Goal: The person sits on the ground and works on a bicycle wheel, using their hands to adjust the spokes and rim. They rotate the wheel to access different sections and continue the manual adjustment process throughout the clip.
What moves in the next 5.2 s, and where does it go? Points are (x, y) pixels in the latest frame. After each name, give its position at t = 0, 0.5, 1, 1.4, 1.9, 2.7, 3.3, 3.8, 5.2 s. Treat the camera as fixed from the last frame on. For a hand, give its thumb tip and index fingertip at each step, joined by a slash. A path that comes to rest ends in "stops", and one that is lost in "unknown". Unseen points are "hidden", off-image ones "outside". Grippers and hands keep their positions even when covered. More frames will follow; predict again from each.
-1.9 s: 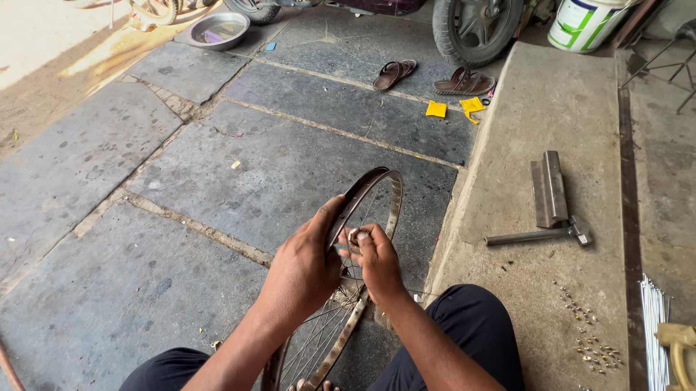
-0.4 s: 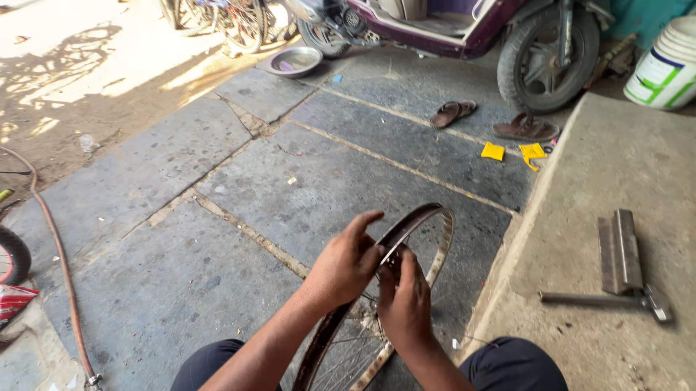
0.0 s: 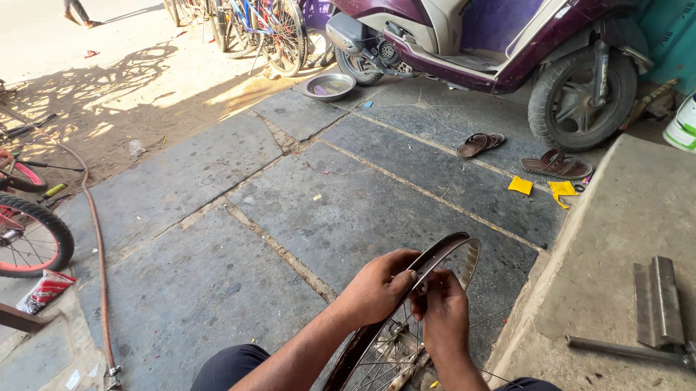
left hand: (412, 274)/(419, 255) (415, 271)/(416, 253) (413, 273)/(415, 258) (410, 269)/(412, 255) (411, 273)/(411, 258) (403, 277)/(411, 257) (402, 275)/(402, 264) (403, 275)/(406, 256) (411, 277)/(407, 259)
right hand: (430, 276)/(424, 277) (431, 277)/(422, 273) (427, 283)/(416, 279) (415, 285)/(419, 277) (428, 283)/(413, 281) (428, 278)/(420, 276) (422, 284)/(416, 278) (425, 276)/(418, 274) (425, 279)/(415, 282)

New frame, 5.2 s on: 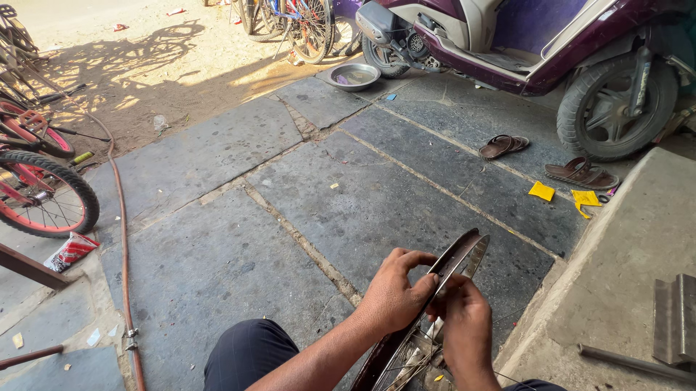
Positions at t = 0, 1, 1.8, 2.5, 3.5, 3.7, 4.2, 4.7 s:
spoked metal bicycle wheel: (416, 328) (412, 327) (415, 328) (412, 326) (416, 329) (418, 332) (420, 333) (430, 335)
small round metal spoke wrench: hidden (437, 285) (439, 286) (441, 286) hidden hidden (445, 301) hidden
left hand: (437, 275)/(433, 257) (425, 274)/(423, 264) (424, 280)/(433, 260) (424, 276)/(426, 260) (430, 279)/(432, 260) (438, 286)/(448, 274) (439, 285)/(443, 278) (463, 292)/(446, 287)
right hand: (449, 278)/(437, 280) (446, 282)/(426, 282) (448, 277)/(436, 278) (440, 290)/(435, 279) (441, 289)/(425, 287) (454, 280)/(445, 278) (441, 305)/(436, 304) (452, 310)/(445, 312)

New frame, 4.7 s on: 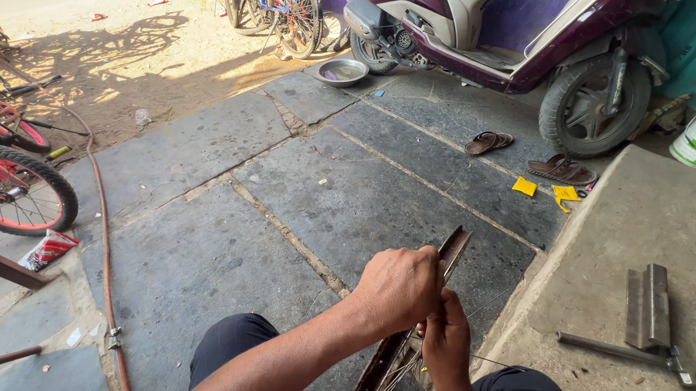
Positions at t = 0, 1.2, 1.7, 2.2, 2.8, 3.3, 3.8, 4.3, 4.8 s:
spoked metal bicycle wheel: (409, 324) (419, 329) (413, 332) (409, 330) (399, 322) (393, 320) stops
small round metal spoke wrench: hidden (452, 278) (448, 264) (427, 276) (404, 269) (394, 266) (400, 260) (401, 270) (407, 272)
left hand: (439, 281)/(422, 277) (419, 320)/(421, 264) (408, 320)/(426, 269) (404, 310)/(423, 255) (386, 295)/(403, 246) (378, 288)/(395, 242) (382, 289)/(396, 243) (393, 289)/(402, 253) (400, 254)/(402, 242)
right hand: (431, 300)/(424, 301) (448, 278)/(440, 279) (453, 264)/(446, 266) (447, 272)/(437, 269) (403, 278)/(404, 265) (393, 272)/(396, 265) (392, 268)/(398, 260) (410, 262)/(403, 259) (401, 279)/(406, 266)

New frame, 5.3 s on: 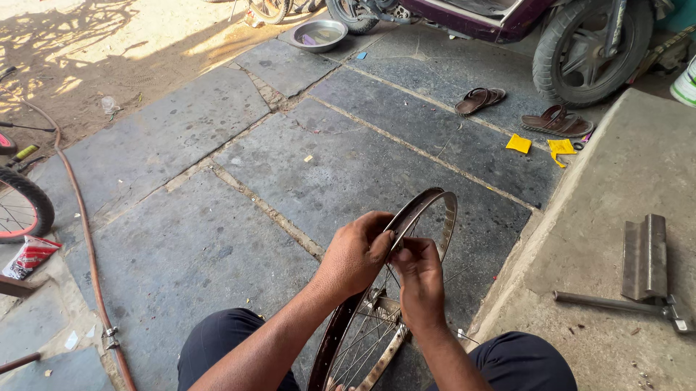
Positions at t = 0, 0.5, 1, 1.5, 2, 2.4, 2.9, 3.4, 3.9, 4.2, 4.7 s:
left hand: (388, 234)/(393, 222) (389, 235)/(387, 234) (388, 236)/(388, 230) (387, 235)/(384, 219) (384, 235)/(379, 217) (382, 235)/(377, 220) (383, 236)/(377, 221) (387, 237)/(383, 227) (389, 238)/(386, 224) (390, 241)/(395, 219) (379, 234)/(383, 215)
right hand: (405, 252)/(402, 242) (407, 247)/(396, 240) (400, 252)/(398, 242) (401, 250)/(399, 241) (395, 250)/(392, 239) (394, 249)/(390, 240) (393, 250)/(388, 241) (397, 253)/(391, 242) (401, 256)/(393, 243) (414, 242)/(403, 238) (407, 235)/(398, 231)

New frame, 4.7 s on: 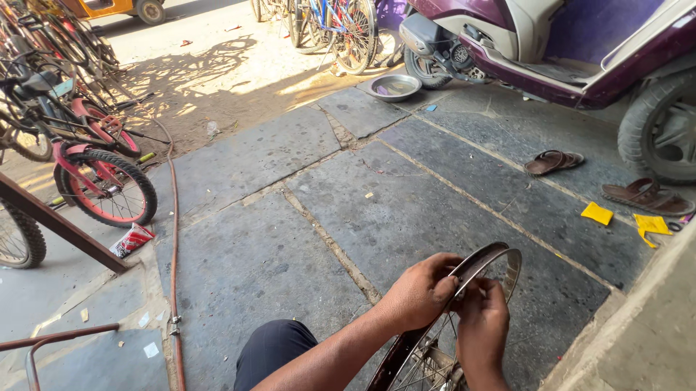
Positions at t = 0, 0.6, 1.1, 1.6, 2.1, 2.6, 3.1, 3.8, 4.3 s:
right hand: (475, 284)/(465, 278) (464, 293)/(461, 279) (466, 293)/(463, 281) (467, 294)/(464, 282) (466, 293)/(460, 283) (464, 296)/(460, 284) (465, 290)/(461, 277) (473, 290)/(467, 281) (471, 297)/(467, 286)

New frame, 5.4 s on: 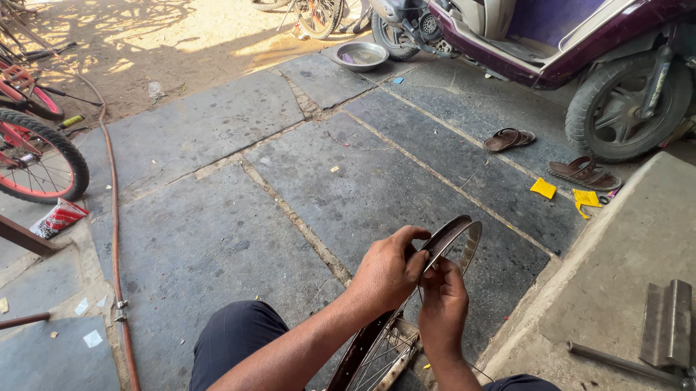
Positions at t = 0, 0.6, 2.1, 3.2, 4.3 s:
spoked metal bicycle wheel: (398, 319) (403, 324) (440, 333) (430, 334) (416, 332)
small round metal spoke wrench: hidden hidden (455, 289) (439, 288) (442, 286)
left hand: (424, 254)/(425, 234) (438, 268)/(437, 256) (416, 331)/(432, 270) (415, 318)/(446, 263) (437, 278)/(437, 244)
right hand: (427, 270)/(427, 255) (432, 278)/(425, 280) (456, 286)/(447, 289) (452, 272)/(438, 282) (463, 274)/(442, 273)

